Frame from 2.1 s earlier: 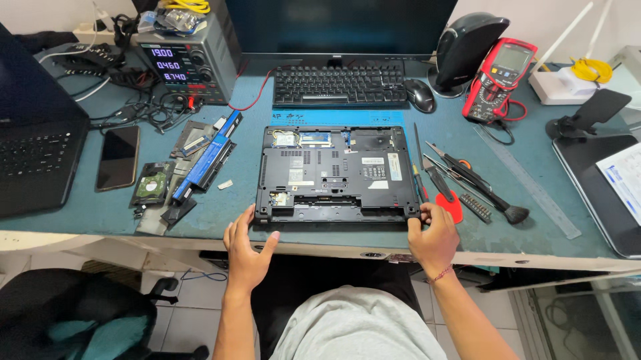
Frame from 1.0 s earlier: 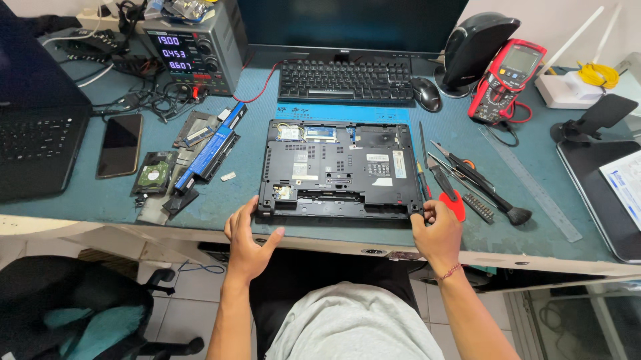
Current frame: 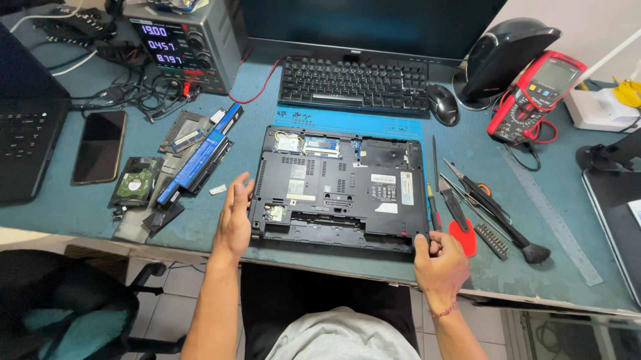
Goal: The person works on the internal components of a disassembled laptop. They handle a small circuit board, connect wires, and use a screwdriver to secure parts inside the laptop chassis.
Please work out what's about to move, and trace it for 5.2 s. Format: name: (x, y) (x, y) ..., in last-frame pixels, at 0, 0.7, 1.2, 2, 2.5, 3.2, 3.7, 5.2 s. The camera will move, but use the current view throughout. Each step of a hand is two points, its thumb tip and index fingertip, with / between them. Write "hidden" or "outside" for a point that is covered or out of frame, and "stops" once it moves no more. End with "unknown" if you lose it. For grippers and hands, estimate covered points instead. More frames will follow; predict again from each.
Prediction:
black upside-down disassembled laptop: (340, 188) (340, 188) (340, 188) (339, 193) (340, 196) (344, 203) (344, 199) (336, 187)
left hand: (236, 186)/(247, 173) (248, 238)/(244, 231) unknown
right hand: (422, 238)/(426, 247) (420, 238)/(423, 247) (423, 236)/(427, 247) (401, 152)/(428, 150) (411, 159)/(423, 161) (409, 159)/(421, 157) stops

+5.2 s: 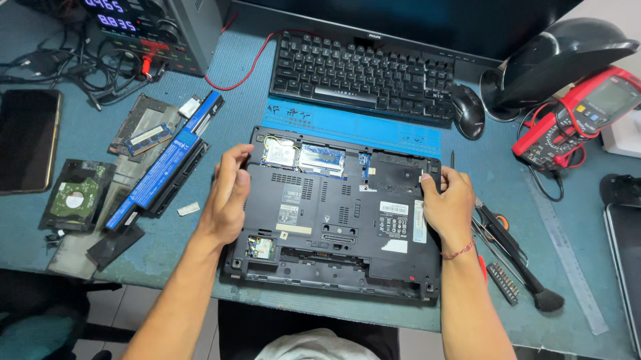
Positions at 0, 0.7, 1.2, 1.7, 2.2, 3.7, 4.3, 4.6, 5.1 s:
left hand: (243, 171)/(251, 147) (199, 185)/(226, 155) (239, 185)/(243, 151) (275, 130)/(271, 121) (255, 117)/(255, 134) (257, 148)/(264, 142) (259, 149)/(268, 136) stops
right hand: (425, 178)/(436, 172) (431, 176)/(450, 163) (423, 177)/(437, 164) stops

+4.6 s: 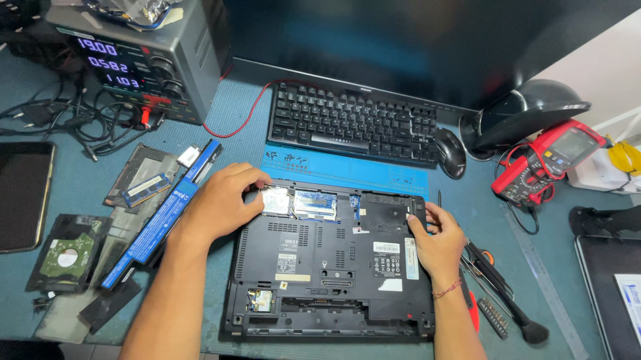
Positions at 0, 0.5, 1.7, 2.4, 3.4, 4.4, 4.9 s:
left hand: (259, 197)/(267, 186) (261, 196)/(269, 186) (263, 194)/(270, 189) (267, 191)/(267, 188) (249, 161)/(255, 166) (260, 172)/(260, 176) (263, 174)/(263, 181)
right hand: (411, 217)/(426, 206) (412, 218)/(426, 206) (416, 218)/(429, 207) (437, 247)/(436, 237) (414, 214)/(414, 203) (409, 210)/(405, 202) (407, 207)/(399, 201)

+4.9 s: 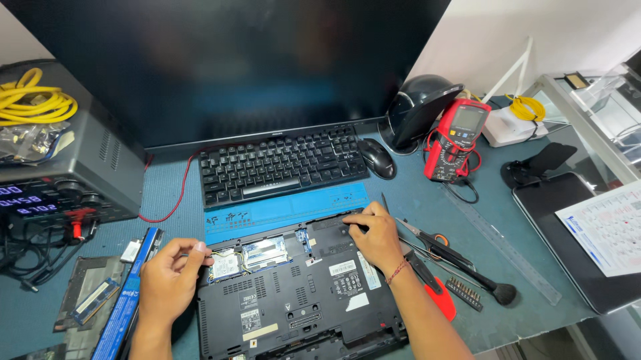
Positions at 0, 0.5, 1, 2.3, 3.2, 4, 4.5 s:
left hand: (201, 247)/(205, 252) (178, 240)/(185, 246) (195, 264)/(198, 264) (204, 261)/(207, 263) (210, 263)/(210, 259) (210, 258)/(215, 256) (159, 240)/(188, 241)
right hand: (353, 223)/(344, 220) (358, 226)/(355, 214) (362, 221)/(362, 209) (336, 237)/(336, 224) stops

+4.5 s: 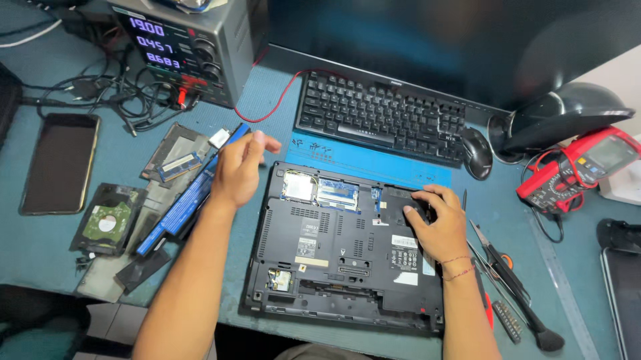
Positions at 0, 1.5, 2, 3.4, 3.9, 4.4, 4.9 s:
left hand: (260, 134)/(279, 147) (294, 178)/(293, 179) (293, 177)/(293, 175) (282, 179)/(283, 170) (280, 180)/(290, 169) (283, 182)/(285, 181) (289, 185)/(285, 184)
right hand: (408, 208)/(414, 197) (393, 197)/(397, 186) (316, 183)/(312, 179) (317, 182)/(311, 180) (307, 180)/(309, 179) (302, 173)/(305, 173) (374, 195)/(372, 185)

